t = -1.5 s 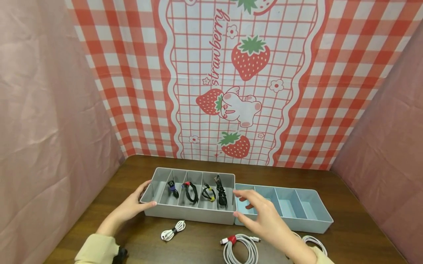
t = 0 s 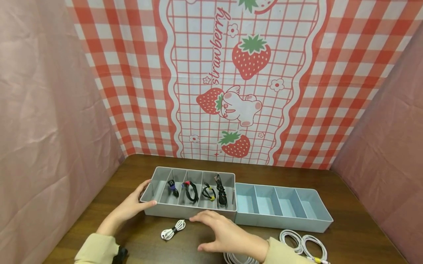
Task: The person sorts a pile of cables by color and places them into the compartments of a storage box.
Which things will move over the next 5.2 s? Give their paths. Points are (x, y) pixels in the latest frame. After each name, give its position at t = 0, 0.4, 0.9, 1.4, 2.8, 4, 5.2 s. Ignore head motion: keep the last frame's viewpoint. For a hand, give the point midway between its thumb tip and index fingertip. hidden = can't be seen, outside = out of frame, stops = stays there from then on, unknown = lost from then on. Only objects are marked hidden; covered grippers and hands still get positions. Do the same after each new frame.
small white cable with black tie: (174, 230) (174, 230) (174, 230) (174, 230) (179, 236) (185, 238) (200, 243)
right hand: (198, 232) (194, 233) (191, 234) (184, 233) (191, 239) (195, 238) (207, 239)

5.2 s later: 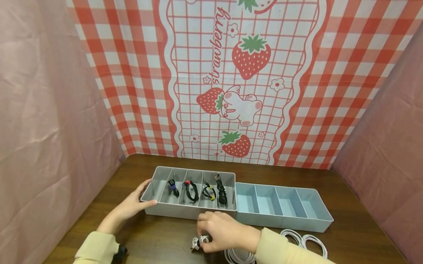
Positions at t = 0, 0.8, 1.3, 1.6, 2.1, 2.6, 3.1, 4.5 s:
small white cable with black tie: (200, 242) (214, 234) (222, 225) (227, 219) (235, 206) (244, 200) (249, 198) (250, 200)
right hand: (207, 238) (220, 231) (228, 222) (233, 216) (242, 203) (251, 198) (256, 196) (255, 198)

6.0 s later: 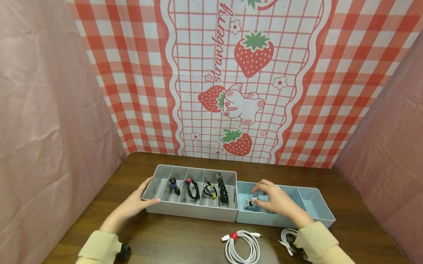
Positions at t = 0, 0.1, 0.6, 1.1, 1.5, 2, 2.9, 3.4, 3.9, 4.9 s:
right hand: (256, 197) (256, 196) (261, 196) (264, 197) (265, 201) (265, 211) (256, 227) (252, 233) stops

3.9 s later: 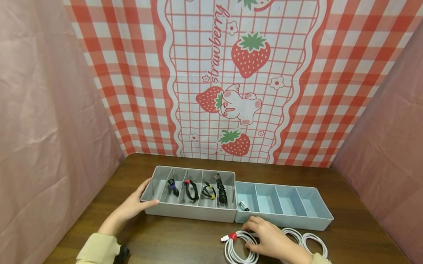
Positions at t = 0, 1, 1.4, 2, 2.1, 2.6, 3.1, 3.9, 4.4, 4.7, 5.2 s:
coiled white cable with red tie: (241, 247) (245, 250) (246, 248) (248, 245) (249, 244) (251, 237) (254, 229) (261, 217) (268, 208) (270, 203) (273, 199)
right hand: (248, 236) (249, 235) (251, 233) (253, 231) (253, 230) (256, 226) (260, 219) (268, 205) (272, 195) (275, 192) (280, 189)

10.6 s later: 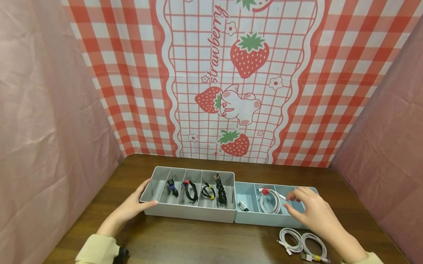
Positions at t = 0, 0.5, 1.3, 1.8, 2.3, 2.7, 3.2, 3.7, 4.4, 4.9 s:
right hand: (289, 203) (293, 211) (294, 227) (296, 236) (297, 244) (298, 247) (296, 250) (296, 250) (296, 246) (297, 240)

